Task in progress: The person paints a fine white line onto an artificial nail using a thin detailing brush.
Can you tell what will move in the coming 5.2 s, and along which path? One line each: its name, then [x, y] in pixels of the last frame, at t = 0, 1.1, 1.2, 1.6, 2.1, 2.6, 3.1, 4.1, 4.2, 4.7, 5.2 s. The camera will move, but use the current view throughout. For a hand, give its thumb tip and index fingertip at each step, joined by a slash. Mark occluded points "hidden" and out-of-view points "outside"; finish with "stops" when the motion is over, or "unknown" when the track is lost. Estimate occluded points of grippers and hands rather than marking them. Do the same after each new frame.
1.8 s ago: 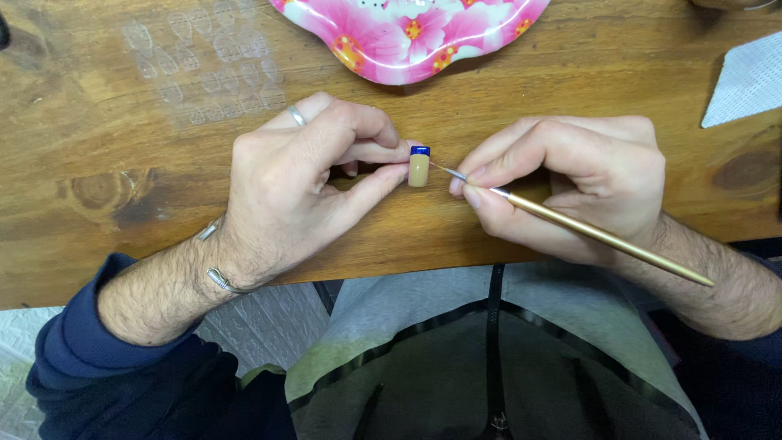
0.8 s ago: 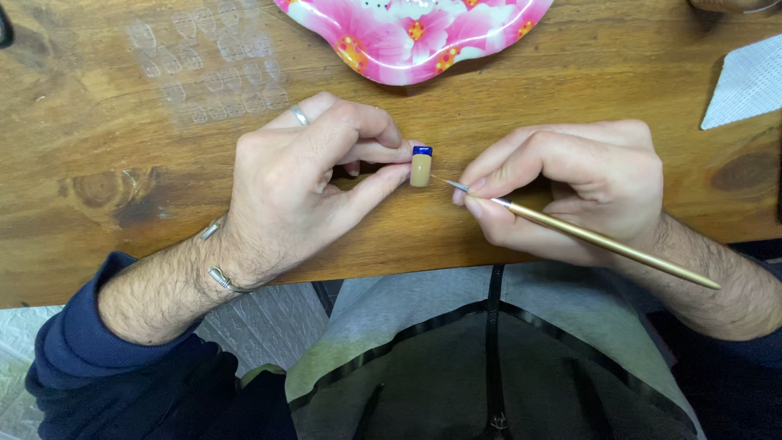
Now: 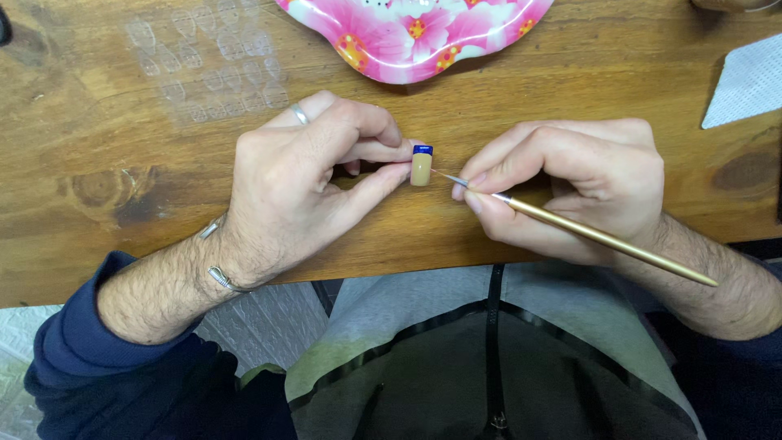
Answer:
beige artificial nail with blue tip on a small holder: [420, 165] [422, 165] [422, 164] [422, 165] [422, 165] [415, 166] [409, 164] [403, 160] [407, 162] [414, 160] [414, 159]
gold detailing brush: [574, 227] [576, 236] [577, 239] [574, 242] [574, 244] [609, 224] [599, 227] [580, 235] [589, 241] [565, 221] [635, 191]
left hand: [418, 157]/[391, 152] [417, 158]/[392, 150] [419, 160]/[390, 148] [419, 160]/[390, 148] [420, 161]/[392, 147] [407, 158]/[389, 141] [385, 156]/[369, 142] [399, 152]/[369, 139] [409, 153]/[371, 145] [414, 152]/[381, 142] [414, 151]/[381, 140]
right hand: [462, 188]/[483, 193] [451, 199]/[479, 201] [455, 203]/[480, 206] [455, 206]/[479, 209] [456, 204]/[482, 210] [499, 175]/[525, 178] [490, 181]/[516, 179] [472, 192]/[483, 189] [478, 212]/[484, 196] [452, 185]/[470, 184] [655, 157]/[536, 113]

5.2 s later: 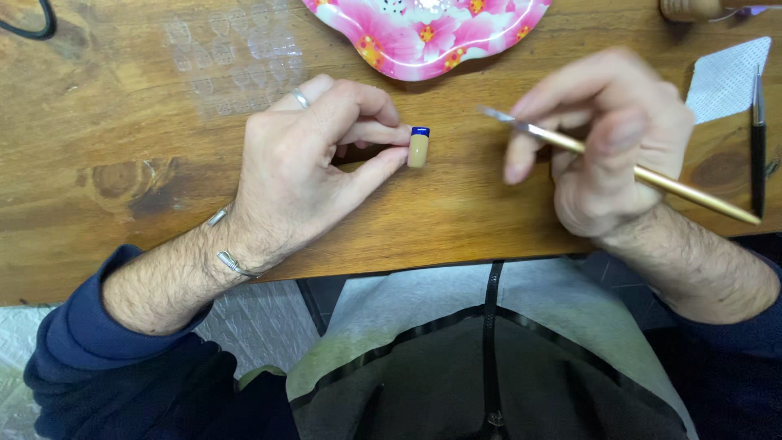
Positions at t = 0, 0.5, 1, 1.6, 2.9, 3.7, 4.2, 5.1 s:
gold detailing brush: [615, 161] [570, 97] [557, 89] [573, 107] [592, 134] [593, 171] [585, 188] [569, 186]
left hand: [417, 140]/[388, 127] [414, 144]/[380, 134] [410, 143]/[381, 137] [406, 146]/[385, 132] [390, 138]/[376, 112] [407, 151]/[391, 135] [419, 143]/[391, 132] [421, 140]/[394, 128]
right hand: [629, 121]/[527, 102] [517, 5]/outside [490, 8]/outside [514, 47]/[587, 23] [533, 84]/[593, 58] [512, 143]/[518, 132] [470, 162]/[490, 163] [455, 151]/[487, 158]

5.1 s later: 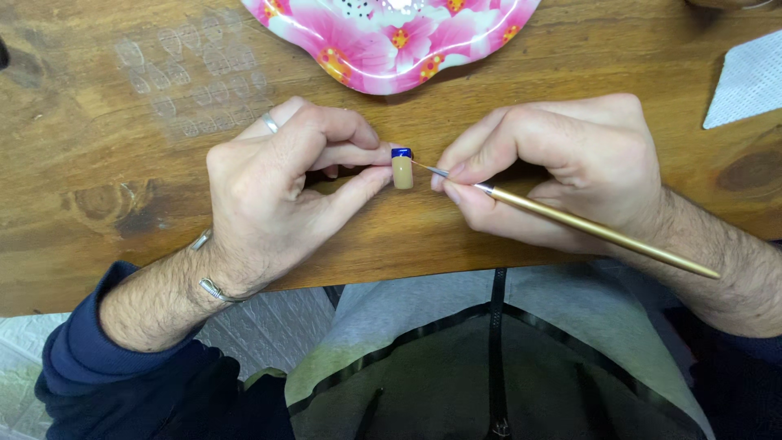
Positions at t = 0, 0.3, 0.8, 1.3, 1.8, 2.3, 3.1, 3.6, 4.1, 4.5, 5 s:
gold detailing brush: [566, 218] [567, 219] [566, 217] [563, 218] [562, 216] [562, 220] [574, 170] [549, 104] [547, 108] [572, 226] [561, 228]
left hand: [402, 160]/[368, 151] [403, 158]/[369, 151] [401, 157]/[367, 148] [400, 158]/[366, 151] [400, 158]/[366, 152] [398, 160]/[365, 152] [394, 162]/[363, 153] [396, 166]/[361, 164] [392, 166]/[360, 165] [393, 168]/[362, 162] [396, 163]/[364, 154]
right hand: [437, 174]/[472, 184] [438, 179]/[469, 185] [438, 176]/[468, 183] [433, 179]/[467, 186] [434, 177]/[469, 185] [434, 188]/[463, 191] [590, 194]/[482, 105] [531, 37]/[594, 27] [508, 54]/[598, 35] [483, 192]/[480, 183] [447, 191]/[466, 194]

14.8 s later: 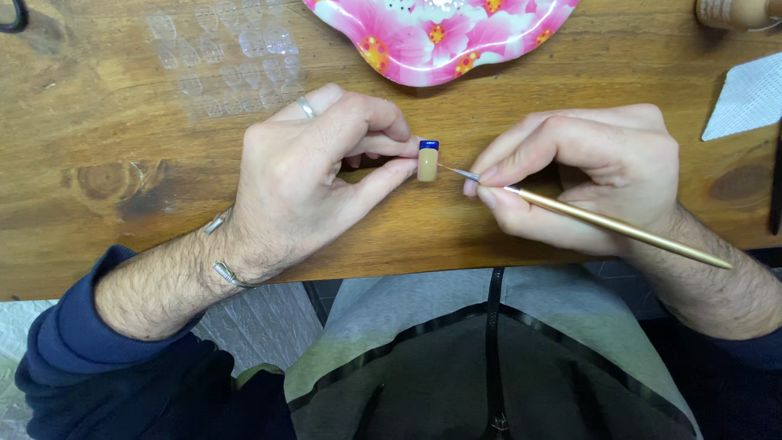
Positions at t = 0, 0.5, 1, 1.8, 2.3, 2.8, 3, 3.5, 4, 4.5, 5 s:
gold detailing brush: [585, 215] [584, 217] [587, 216] [587, 222] [586, 222] [621, 143] [610, 98] [587, 102] [600, 157] [602, 226] [581, 230]
left hand: [420, 153]/[396, 140] [422, 151]/[398, 141] [422, 152]/[398, 140] [422, 155]/[398, 141] [417, 154]/[397, 141] [424, 155]/[394, 149] [419, 153]/[392, 153] [425, 163]/[391, 158] [423, 165]/[392, 156] [427, 159]/[397, 150] [430, 155]/[400, 143]
right hand: [473, 177]/[493, 191] [472, 176]/[493, 191] [472, 176]/[493, 191] [468, 187]/[492, 197] [469, 190]/[492, 196] [651, 151]/[545, 71] [639, 40]/[631, 13] [574, 41]/[642, 31] [571, 134]/[579, 51] [502, 179]/[496, 180] [470, 188]/[490, 199]

